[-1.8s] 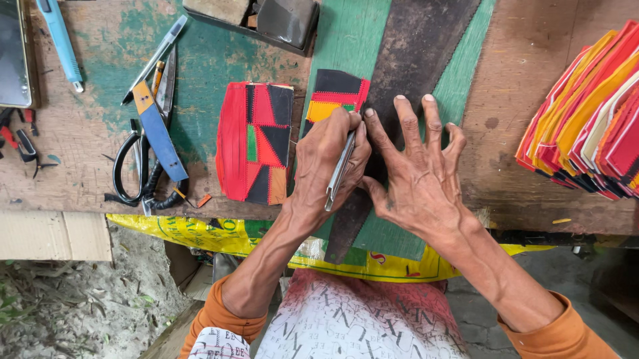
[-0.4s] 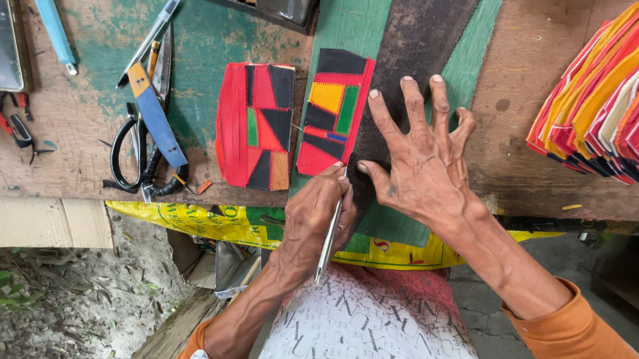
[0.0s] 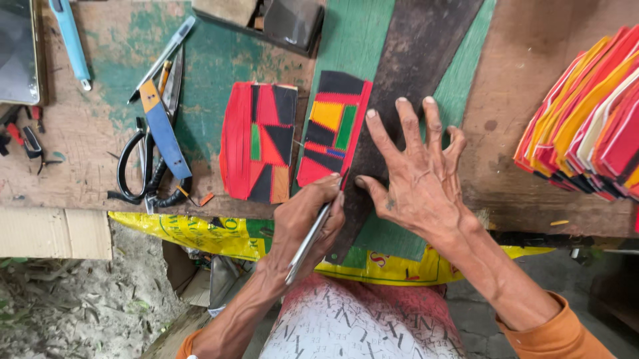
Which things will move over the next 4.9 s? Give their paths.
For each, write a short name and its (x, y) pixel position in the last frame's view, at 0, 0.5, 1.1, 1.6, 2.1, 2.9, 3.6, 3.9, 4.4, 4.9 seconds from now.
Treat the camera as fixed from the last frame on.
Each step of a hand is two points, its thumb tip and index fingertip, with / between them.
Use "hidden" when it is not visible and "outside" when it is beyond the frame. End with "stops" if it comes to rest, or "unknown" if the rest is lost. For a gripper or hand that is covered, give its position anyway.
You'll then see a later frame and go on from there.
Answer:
silver utility knife: (310, 239) (334, 166) (352, 167) (338, 204) (320, 256) (315, 244) stops
left hand: (341, 196)/(339, 183) (355, 137)/(351, 120) (371, 129)/(360, 129) (358, 173)/(351, 159) (332, 254)/(329, 249) (344, 244)/(347, 247) (345, 243)/(346, 254) stops
right hand: (364, 180)/(372, 111) (368, 182)/(372, 112) (372, 179)/(373, 109) (368, 180)/(370, 115) (378, 161)/(374, 125) (380, 155)/(380, 119) (382, 154)/(385, 115) (382, 155)/(384, 116) (382, 154)/(383, 115) (366, 175)/(378, 117)

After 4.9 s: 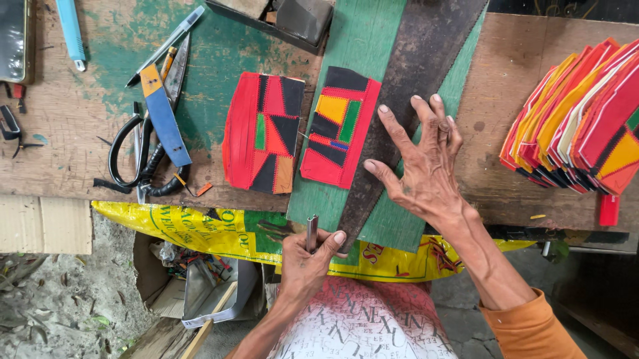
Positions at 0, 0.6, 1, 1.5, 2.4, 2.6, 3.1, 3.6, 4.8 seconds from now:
silver utility knife: (312, 236) (310, 235) (311, 241) (311, 266) (340, 143) (340, 143) (347, 145) (352, 155) (332, 220)
left hand: (341, 234)/(340, 247) (339, 234)/(339, 245) (331, 236)/(331, 242) (329, 230)/(327, 211) (366, 111)/(361, 105) (368, 112)/(362, 108) (373, 114)/(366, 110) (380, 118)/(371, 116) (355, 183)/(353, 175)

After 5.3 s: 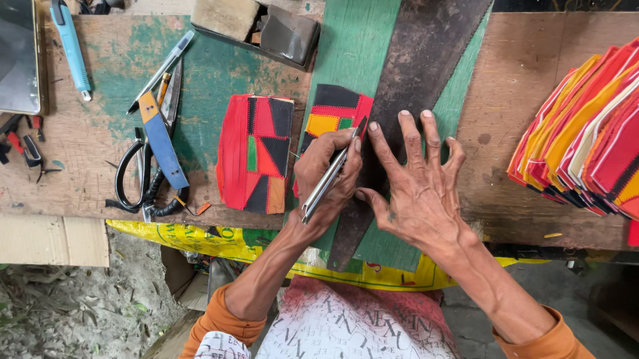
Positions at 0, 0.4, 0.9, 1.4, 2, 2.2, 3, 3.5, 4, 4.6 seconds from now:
silver utility knife: (329, 177) (334, 178) (347, 186) (345, 200) (332, 259) (331, 259) (333, 184) (345, 185) (348, 200) (253, 297)
dark rusty handsaw blade: (406, 99) (405, 101) (405, 103) (404, 106) (404, 106) (402, 107) (406, 101) (407, 100) (408, 101) (410, 112)
left hand: (356, 145)/(350, 139) (361, 145)/(356, 140) (370, 146)/(358, 146) (368, 161)/(356, 163) (349, 216)/(343, 214) (348, 216)/(341, 215) (360, 150)/(355, 140) (369, 146)/(360, 145) (370, 164)/(360, 164) (281, 249)/(273, 242)
right hand: (364, 198)/(373, 129) (365, 198)/(372, 129) (369, 197)/(372, 130) (371, 197)/(372, 131) (366, 197)/(372, 131) (366, 196)/(372, 131) (368, 197)/(374, 129) (371, 196)/(373, 126) (372, 193)/(374, 126) (378, 169)/(369, 137)

